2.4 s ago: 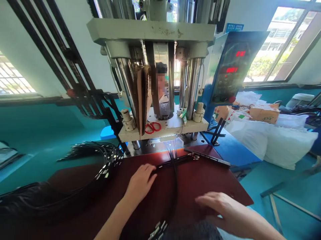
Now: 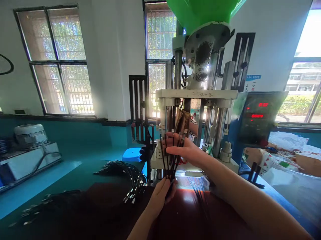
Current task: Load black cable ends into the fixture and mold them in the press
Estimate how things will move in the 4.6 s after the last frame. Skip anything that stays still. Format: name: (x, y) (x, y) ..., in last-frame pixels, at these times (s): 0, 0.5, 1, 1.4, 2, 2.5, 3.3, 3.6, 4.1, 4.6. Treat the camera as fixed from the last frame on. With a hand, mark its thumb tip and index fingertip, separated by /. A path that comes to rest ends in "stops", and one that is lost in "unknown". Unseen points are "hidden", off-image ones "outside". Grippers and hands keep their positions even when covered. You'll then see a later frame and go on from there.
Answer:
black cable bundle with metal plugs: (170, 175) (199, 195) (223, 209) (225, 216) (214, 219) outside outside (209, 237) outside (208, 237)
metal fixture bar: (246, 212) (246, 212) (246, 212) (246, 212) (251, 233) (245, 227) (241, 219) (242, 221) (242, 221) (239, 216)
left hand: (171, 177)/(178, 183) (207, 202)/(208, 190) (238, 214)/(239, 215) (243, 216)/(244, 220) (241, 215)/(239, 225) outside outside (244, 233)/(241, 231) outside (245, 235)/(241, 237)
right hand: (167, 149)/(165, 137) (205, 184)/(196, 177) (235, 189)/(226, 182) (236, 193)/(225, 190) outside (256, 237)/(245, 229) (252, 235)/(243, 222) (253, 235)/(243, 223) (254, 236)/(245, 225) (250, 234)/(241, 223)

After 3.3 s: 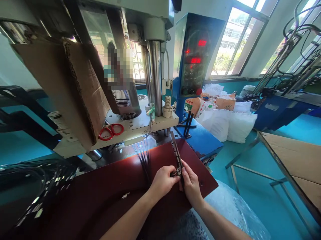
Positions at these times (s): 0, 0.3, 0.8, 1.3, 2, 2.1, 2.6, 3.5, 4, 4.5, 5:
black cable bundle with metal plugs: (161, 181) (157, 178) (158, 179) (157, 178) (156, 177) (156, 176) (155, 177) (151, 178) (151, 176) (146, 178) (144, 177)
metal fixture bar: (177, 159) (177, 160) (178, 159) (176, 157) (178, 160) (178, 160) (177, 160) (174, 164) stops
left hand: (179, 177)/(175, 180) (176, 170)/(175, 169) (178, 173)/(174, 176) (177, 170)/(175, 172) (177, 169)/(173, 170) (178, 168)/(173, 170) (176, 163)/(173, 166) (174, 162)/(169, 167) (169, 158)/(168, 162) (166, 159)/(164, 163) (163, 163)/(162, 161)
right hand: (182, 168)/(179, 160) (182, 168)/(179, 161) (183, 168)/(179, 161) (181, 168)/(177, 161) (183, 168)/(179, 162) (183, 168)/(179, 161) (181, 168)/(177, 161) (178, 170)/(174, 162) (180, 170)/(176, 163) (174, 172)/(172, 163) (177, 170)/(173, 164)

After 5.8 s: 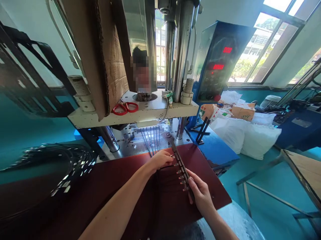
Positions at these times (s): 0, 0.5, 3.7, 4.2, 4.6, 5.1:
black cable bundle with metal plugs: (158, 188) (158, 188) (154, 153) (155, 153) (152, 155) (154, 172)
left hand: (175, 160)/(171, 163) (177, 161)/(171, 164) (155, 141)/(153, 136) (153, 140)/(155, 134) (151, 138)/(161, 137) (157, 145)/(157, 151)

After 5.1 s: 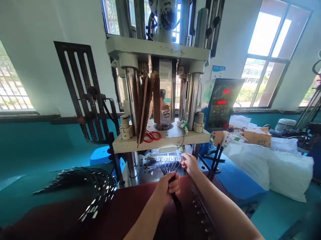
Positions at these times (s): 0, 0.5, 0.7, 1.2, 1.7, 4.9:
black cable bundle with metal plugs: hidden hidden hidden (177, 233) (177, 233) (174, 209)
black cable bundle with metal plugs: (177, 200) (155, 211) (149, 221) (162, 223) (163, 222) hidden
metal fixture bar: (203, 213) (203, 213) (203, 213) (203, 213) (203, 213) (181, 166)
metal fixture bar: (168, 158) (154, 169) (156, 167) (204, 181) (213, 193) (216, 191)
left hand: (176, 171)/(177, 177) (163, 197)/(164, 209) (155, 200)/(156, 212) (139, 189)/(141, 195) (140, 187)/(142, 193) outside
right hand: (181, 152)/(181, 155) (170, 156)/(168, 160) (172, 156)/(171, 159) (222, 180)/(222, 179) (228, 212)/(223, 199) (200, 176)/(193, 172)

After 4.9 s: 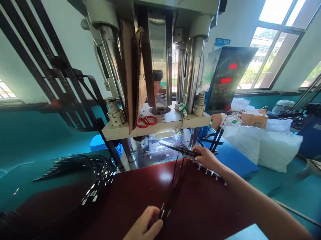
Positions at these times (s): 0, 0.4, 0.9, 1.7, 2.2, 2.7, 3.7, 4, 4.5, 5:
black cable bundle with metal plugs: (173, 190) (178, 196) (178, 197) (177, 201) (176, 204) (176, 205) (177, 203) (172, 201) stops
metal fixture bar: (180, 149) (190, 167) (188, 169) (186, 171) stops
left hand: (161, 221)/(162, 219) (185, 180)/(183, 180) (183, 168)/(181, 173) (183, 172)/(179, 175) (183, 173)/(181, 176) (182, 173)/(181, 174) (174, 199)/(173, 199) (171, 177)/(169, 175) (176, 165)/(177, 171) (179, 169)/(176, 174)
right hand: (199, 158)/(193, 155) (209, 184)/(201, 177) (207, 186)/(196, 175) (206, 187)/(194, 175) stops

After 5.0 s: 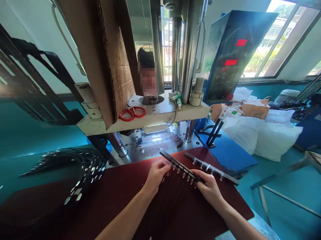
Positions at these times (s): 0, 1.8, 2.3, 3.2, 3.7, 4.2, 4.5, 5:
black cable bundle with metal plugs: (165, 200) (162, 168) (157, 166) (159, 166) (159, 165) (156, 166) stops
metal fixture bar: (181, 167) hidden hidden (157, 137) (158, 136) (157, 135) stops
metal fixture bar: (211, 169) (211, 169) (211, 169) (211, 169) (211, 169) (211, 169) (201, 163) (200, 162)
left hand: (171, 165)/(168, 170) (154, 188)/(150, 190) (151, 173)/(148, 178) (148, 142)/(156, 138) (151, 140)/(157, 135) (176, 155)/(181, 151) (193, 159)/(195, 157) (192, 159)/(195, 155)

